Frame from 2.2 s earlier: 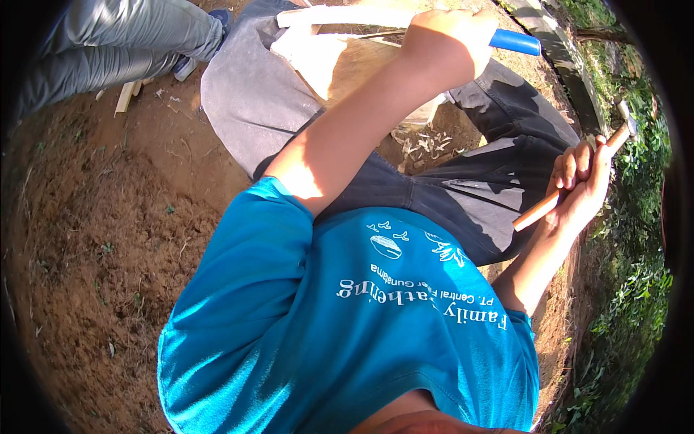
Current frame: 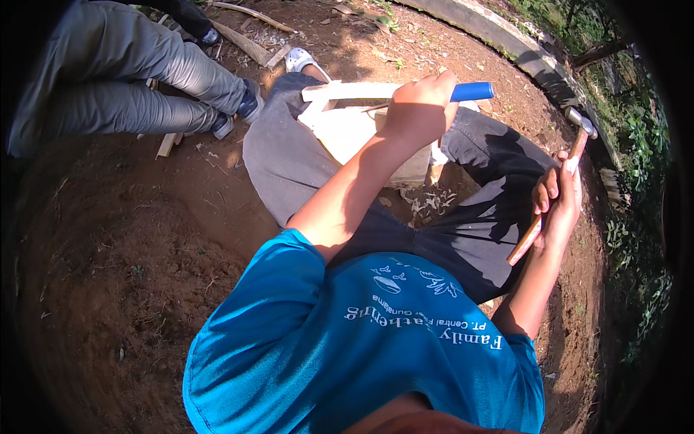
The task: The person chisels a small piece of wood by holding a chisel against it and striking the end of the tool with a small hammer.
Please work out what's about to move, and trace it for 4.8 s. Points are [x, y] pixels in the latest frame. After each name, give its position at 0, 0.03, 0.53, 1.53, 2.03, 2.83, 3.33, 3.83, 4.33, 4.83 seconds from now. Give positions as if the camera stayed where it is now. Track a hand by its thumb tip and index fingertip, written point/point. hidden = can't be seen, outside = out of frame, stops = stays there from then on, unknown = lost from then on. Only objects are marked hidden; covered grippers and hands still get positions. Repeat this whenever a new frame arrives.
small hammer with wooden handle: [571, 161] [575, 164] [521, 139] [505, 143] [587, 178] [587, 186] [506, 149] [586, 181] [539, 154] [563, 180]
chisel with blue handle: [457, 92] [456, 94] [463, 97] [439, 108] [460, 95] [462, 96] [439, 96] [459, 101] [441, 92] [452, 97]
left hand: [455, 100]/[445, 95] [454, 101]/[445, 96] [451, 102]/[449, 94] [430, 112]/[431, 105] [446, 91]/[448, 89] [446, 94]/[447, 90] [426, 106]/[426, 105] [442, 109]/[441, 105] [417, 108]/[415, 107] [435, 100]/[434, 96]
right hand: [570, 161]/[558, 150] [575, 162]/[564, 150] [535, 142]/[527, 139] [500, 147]/[493, 148] [589, 166]/[581, 158] [590, 168]/[582, 162] [503, 152]/[495, 149] [589, 169]/[580, 160] [545, 147]/[534, 140] [565, 162]/[553, 153]

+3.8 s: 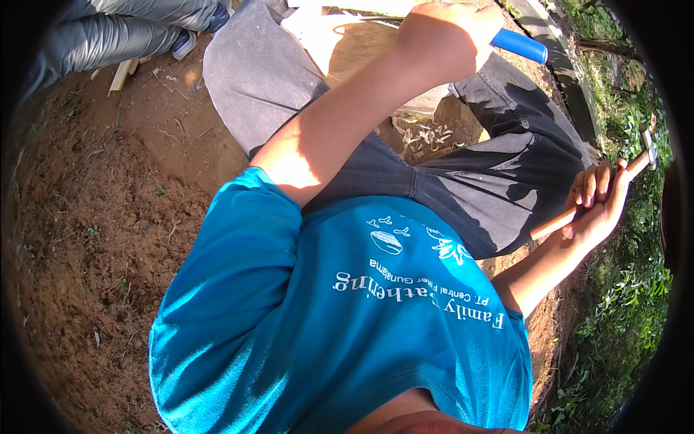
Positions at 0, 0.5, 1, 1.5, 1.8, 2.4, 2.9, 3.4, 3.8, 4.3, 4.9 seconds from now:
small hammer with wooden handle: [617, 179] [584, 132] [603, 171] [584, 153] [568, 128] [595, 177] [585, 154] [628, 172] [628, 169] [621, 157] [584, 102]
chisel with blue handle: [501, 38] [476, 21] [499, 31] [491, 37] [465, 26] [494, 33] [509, 54] [519, 34] [517, 17] [513, 16] [511, 24]
left hand: [480, 40]/[476, 35] [442, 30]/[437, 29] [477, 28]/[475, 22] [440, 50]/[435, 47] [435, 31]/[431, 33] [444, 51]/[438, 47] [476, 49]/[471, 45] [499, 32]/[497, 26] [497, 13]/[496, 11] [491, 11]/[490, 11] [489, 18]/[488, 16]
right hand: [625, 171]/[616, 155] [594, 129]/[580, 115] [611, 156]/[598, 138] [582, 134]/[567, 117] [567, 121]/[550, 107] [600, 160]/[585, 137] [589, 148]/[573, 132] [638, 165]/[628, 145] [638, 164]/[626, 141] [624, 137]/[614, 126] [582, 96]/[568, 86]

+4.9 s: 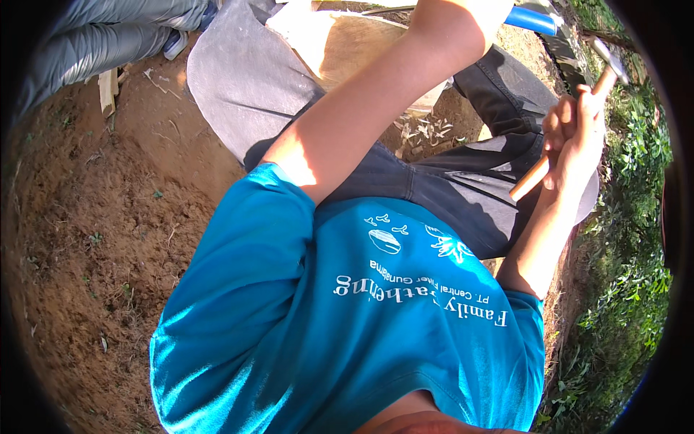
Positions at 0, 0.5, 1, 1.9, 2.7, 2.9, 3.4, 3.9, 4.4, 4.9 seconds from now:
small hammer with wooden handle: [591, 103] [602, 112] [594, 105] [596, 110] [599, 123] [587, 106] [596, 132] [561, 111] [548, 104] [619, 146]
chisel with blue handle: [513, 16] [524, 3] [381, 4] [511, 18] [511, 18] [508, 22] [509, 34] [505, 36] [467, 23] [508, 11]
left hand: [488, 9]/[487, 7] outside outside [485, 14]/[486, 10] [483, 12]/[483, 9] [482, 16]/[480, 13] [475, 31]/[474, 28] [465, 37]/[459, 36] [447, 24]/[442, 22] [489, 12]/[486, 2]
right hand: [589, 97]/[574, 85] [602, 103]/[587, 91] [595, 102]/[579, 89] [588, 106]/[571, 91] [590, 100]/[574, 90] [581, 105]/[566, 94] [586, 107]/[572, 96] [572, 113]/[559, 107] [549, 102]/[535, 97] [625, 137]/[613, 122]

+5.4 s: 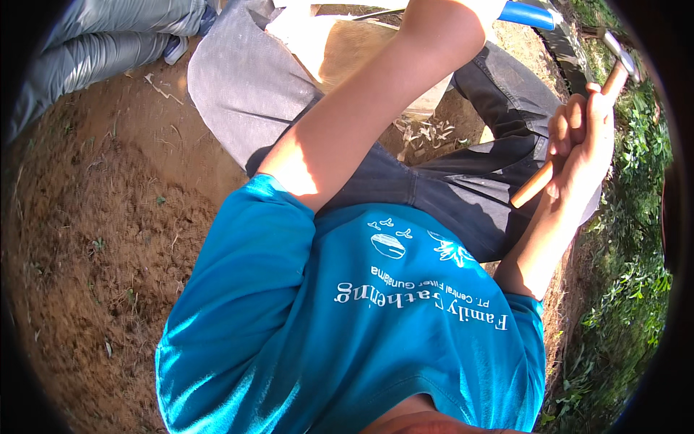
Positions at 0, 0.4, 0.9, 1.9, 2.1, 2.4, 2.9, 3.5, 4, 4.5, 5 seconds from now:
small hammer with wooden handle: [601, 103] [562, 106] [560, 103] [587, 137] [574, 113] [596, 126] [576, 106] [586, 135] [575, 119] [582, 117] [591, 124]
chisel with blue handle: [509, 12] [505, 17] [502, 22] [493, 28] [447, 17] [510, 20] [505, 16] [500, 27] [495, 23] [478, 10] [499, 12]
left hand: [476, 4]/[480, 1] [462, 23]/[460, 23] [464, 23]/[460, 24] [456, 27]/[453, 23] [432, 8]/[432, 1] [480, 16]/[480, 10] [480, 10]/[480, 5] [458, 30]/[458, 28] [453, 27]/[451, 25] [436, 18]/[431, 19] [477, 14]/[477, 3]
right hand: [592, 95]/[578, 88] [578, 107]/[566, 101] [563, 106]/[552, 99] [574, 113]/[562, 106] [566, 103]/[551, 98] [595, 122]/[581, 111] [574, 106]/[564, 98] [576, 109]/[563, 101] [565, 106]/[552, 99] [584, 113]/[567, 104] [599, 126]/[585, 110]

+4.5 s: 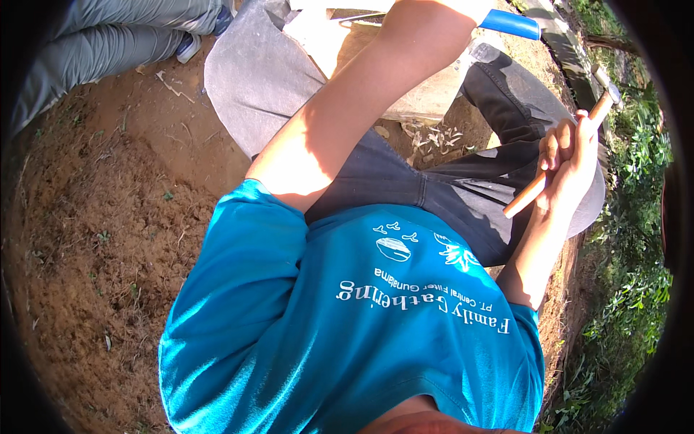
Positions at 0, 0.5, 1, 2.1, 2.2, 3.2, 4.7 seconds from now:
small hammer with wooden handle: [588, 125] [597, 131] [617, 154] [602, 147] [592, 136] [613, 145] [553, 97]
chisel with blue handle: [489, 20] [510, 21] [512, 18] [499, 24] [500, 25] [508, 24] [489, 15]
left hand: [449, 26]/[444, 27] [489, 23]/[489, 12] [485, 17]/[486, 9] [471, 26]/[475, 22] [473, 28]/[478, 23] [477, 26]/[487, 20] [449, 27]/[444, 29]
right hand: [590, 120]/[574, 112] [604, 132]/[591, 117] [627, 144]/[615, 129] [607, 126]/[597, 117] [587, 119]/[577, 111] [614, 135]/[604, 123] [553, 100]/[542, 92]

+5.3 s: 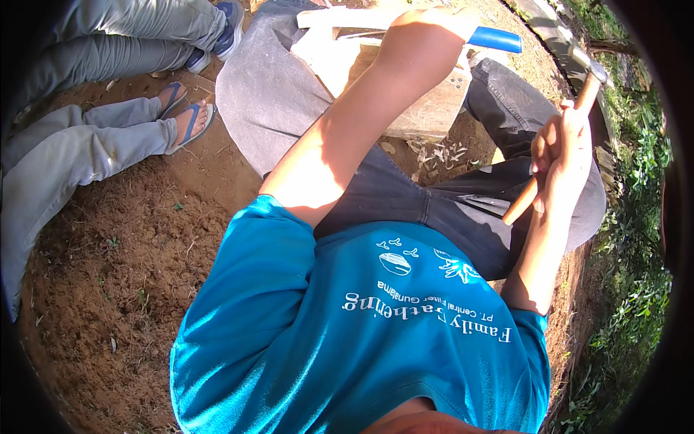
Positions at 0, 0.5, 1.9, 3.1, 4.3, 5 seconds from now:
small hammer with wooden handle: [577, 114] [642, 186] [567, 101] [619, 137] [613, 124] [556, 98]
chisel with blue handle: [476, 36] [518, 45] [505, 29] [515, 33] [524, 29] [496, 27]
left hand: [446, 39]/[446, 35] [495, 45]/[500, 35] [496, 27]/[494, 25] [497, 33]/[496, 32] [495, 26]/[492, 25] [467, 36]/[470, 27]
right hand: [567, 111]/[554, 102] [647, 175]/[640, 159] [581, 100]/[570, 95] [619, 121]/[609, 111] [613, 112]/[604, 103] [558, 95]/[545, 96]

